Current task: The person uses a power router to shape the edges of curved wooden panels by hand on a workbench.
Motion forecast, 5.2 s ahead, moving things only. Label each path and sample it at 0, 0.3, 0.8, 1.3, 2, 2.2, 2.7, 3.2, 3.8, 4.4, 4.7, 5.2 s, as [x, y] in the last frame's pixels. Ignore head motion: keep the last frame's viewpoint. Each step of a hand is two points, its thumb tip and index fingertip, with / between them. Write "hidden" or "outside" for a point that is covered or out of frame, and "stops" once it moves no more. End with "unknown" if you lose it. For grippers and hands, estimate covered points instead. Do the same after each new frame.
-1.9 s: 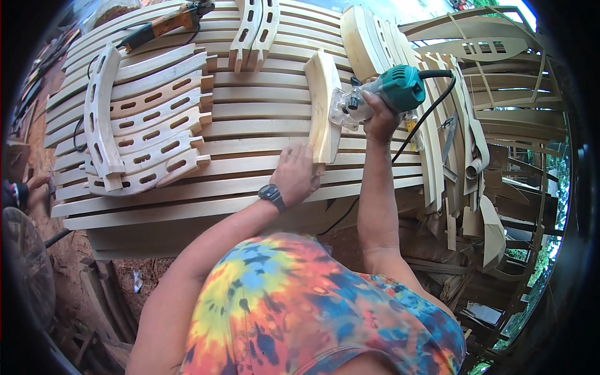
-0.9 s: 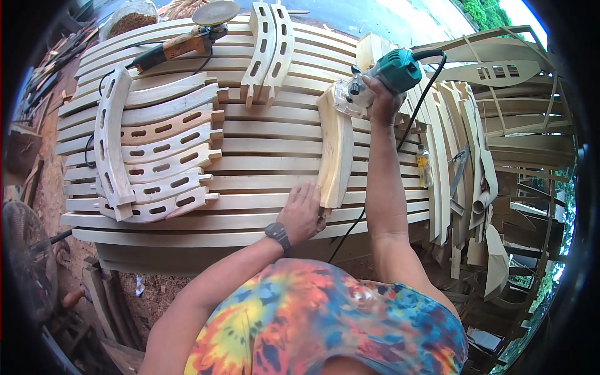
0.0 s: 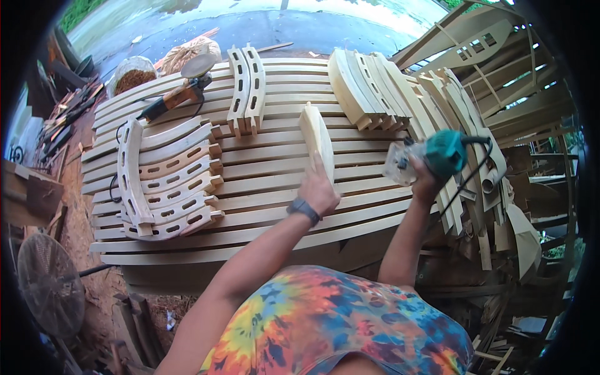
teal handheld power router: [429, 157] [451, 217] [450, 235] [451, 241] [454, 245] [446, 238] [404, 186] [378, 176] [376, 175] [374, 169] [374, 159] [372, 143]
curved slotted wooden panel: [319, 146] [322, 167] [315, 156] [307, 153] [317, 147] [322, 149] stops
left hand: [340, 186]/[313, 153] [318, 180]/[307, 154] [318, 183]/[300, 152] [312, 154]/[300, 139] [312, 134]/[333, 132] [313, 164]/[329, 132] [324, 201]/[312, 178] stops
right hand: [414, 155]/[434, 139] [439, 212]/[460, 198] [441, 234]/[463, 216] [440, 240]/[462, 224] [446, 246]/[464, 225] [433, 240]/[453, 219] [383, 190]/[403, 170] [356, 178]/[367, 166] [356, 177]/[371, 157] [357, 171]/[374, 147] [358, 160]/[370, 138] [355, 143]/[368, 124]

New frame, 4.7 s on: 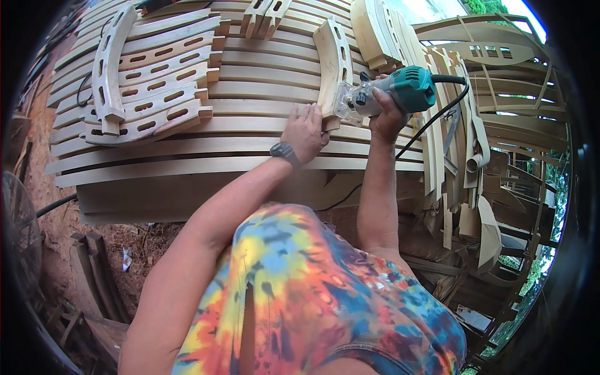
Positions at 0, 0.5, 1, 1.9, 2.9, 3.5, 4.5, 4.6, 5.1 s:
teal handheld power router: [391, 93] [392, 78] [391, 61] [384, 35] [375, 15] [368, 6] [451, 168] stops
curved slotted wooden panel: [336, 68] [334, 70] [333, 71] [334, 74] [332, 78] [329, 79] [318, 69] [318, 64] outside
left hand: [327, 129]/[318, 102] [324, 130]/[317, 103] [323, 134]/[316, 103] [321, 139]/[315, 106] [320, 141]/[314, 108] [316, 140]/[310, 106] [319, 99]/[306, 76] [317, 94]/[304, 73] [297, 20]/outside
right hand: [375, 88]/[391, 73] [376, 72]/[391, 59] [375, 56]/[387, 47] [369, 31]/[375, 27] [361, 12]/[366, 9] [355, 5]/[360, 1] [444, 164]/[456, 156] [442, 169]/[455, 161] [446, 171]/[461, 163]

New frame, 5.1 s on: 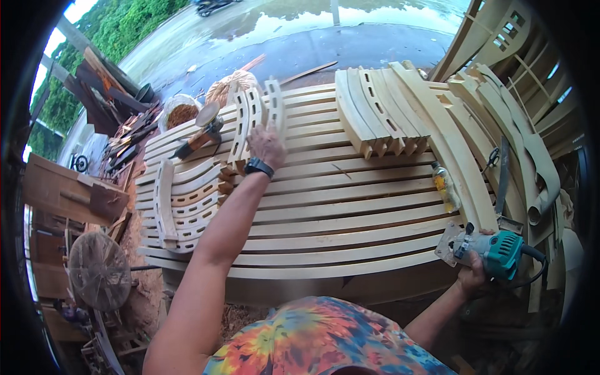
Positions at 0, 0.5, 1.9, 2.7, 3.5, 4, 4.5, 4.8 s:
teal handheld power router: [485, 252] [496, 272] [415, 277] [377, 231] [357, 220] [354, 222] [345, 211] [339, 196]
curved slotted wooden panel: [350, 113] [350, 113] [303, 199] [312, 192] stops
left hand: [281, 140]/[271, 121] [370, 117]/[356, 129] [338, 240]/[302, 207] [333, 232]/[305, 207] [335, 237]/[308, 208] stops
right hand: [474, 254]/[502, 230] [482, 276]/[508, 252] [388, 281]/[421, 252] [351, 239]/[373, 209] [337, 228]/[348, 203] [335, 230]/[346, 204] [328, 217]/[336, 196] [322, 203]/[329, 187]

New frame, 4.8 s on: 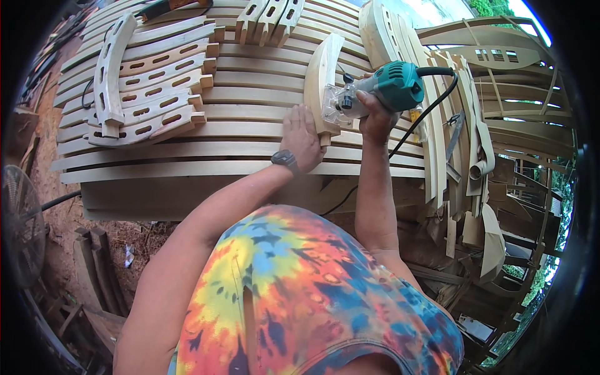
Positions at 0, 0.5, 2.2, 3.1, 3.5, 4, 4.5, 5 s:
teal handheld power router: [380, 91] [375, 65] [392, 33] [472, 199] [465, 181] [462, 170] [444, 167] [397, 130]
curved slotted wooden panel: [321, 86] [321, 89] [320, 89] [328, 84] [329, 81] [329, 94] [336, 84] [333, 84]
left hand: [323, 136]/[306, 103] [325, 140]/[308, 105] [319, 148]/[302, 107] [337, 81]/[344, 86] [337, 77]/[342, 81] [338, 92]/[340, 96] [319, 137]/[337, 86] [325, 144]/[319, 106]
right hand: [359, 92]/[368, 80] [355, 65]/[366, 51] [376, 25]/[387, 23] [466, 190]/[486, 186] [456, 176]/[478, 167] [448, 168]/[474, 152] [426, 163]/[449, 147] [374, 127]/[389, 119]

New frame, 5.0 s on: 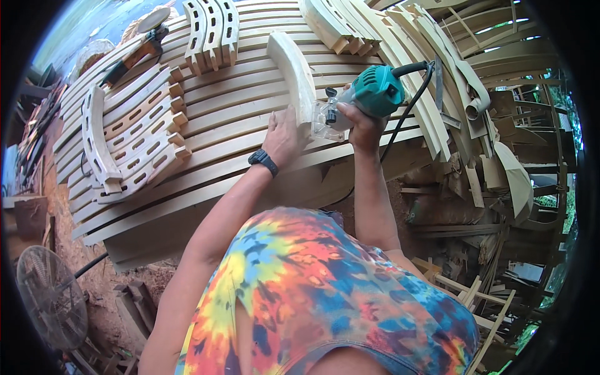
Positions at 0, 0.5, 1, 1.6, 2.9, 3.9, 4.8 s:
teal handheld power router: [364, 97] [357, 97] [355, 96] [353, 85] [325, 22] [302, 4] [430, 95]
curved slotted wooden panel: [295, 78] [297, 74] [297, 75] [299, 75] [299, 81] [298, 85] [292, 62]
left hand: [310, 137]/[291, 103] [312, 134]/[292, 102] [313, 134]/[293, 103] [314, 134]/[295, 103] [310, 143]/[294, 112] [307, 146]/[291, 112] [302, 94]/[286, 65]
right hand: [339, 103]/[352, 89] [335, 102]/[351, 80] [336, 100]/[348, 79] [334, 87]/[346, 70] [311, 24]/[316, 19] [290, 10]/[293, 2] [416, 96]/[432, 80]

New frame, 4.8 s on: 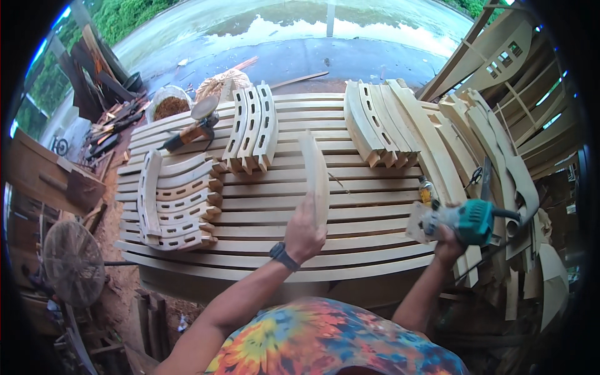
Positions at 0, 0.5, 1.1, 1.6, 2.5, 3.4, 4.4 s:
teal handheld power router: [457, 222] [467, 254] [467, 254] [462, 271] [465, 284] [393, 245] [366, 226]
curved slotted wooden panel: [316, 179] [287, 115] [309, 176] [313, 173] [325, 200] [324, 192] hidden
left hand: [320, 214]/[310, 182] [286, 127]/[282, 118] [294, 176]/[299, 173] [329, 174]/[298, 146] [328, 194]/[333, 197] [333, 250]/[318, 213] unknown
right hand: [440, 225]/[464, 201] [457, 259]/[477, 235] [457, 260]/[475, 234] [452, 277]/[477, 247] [453, 290]/[476, 258] [370, 248]/[394, 226] [348, 229]/[363, 208]

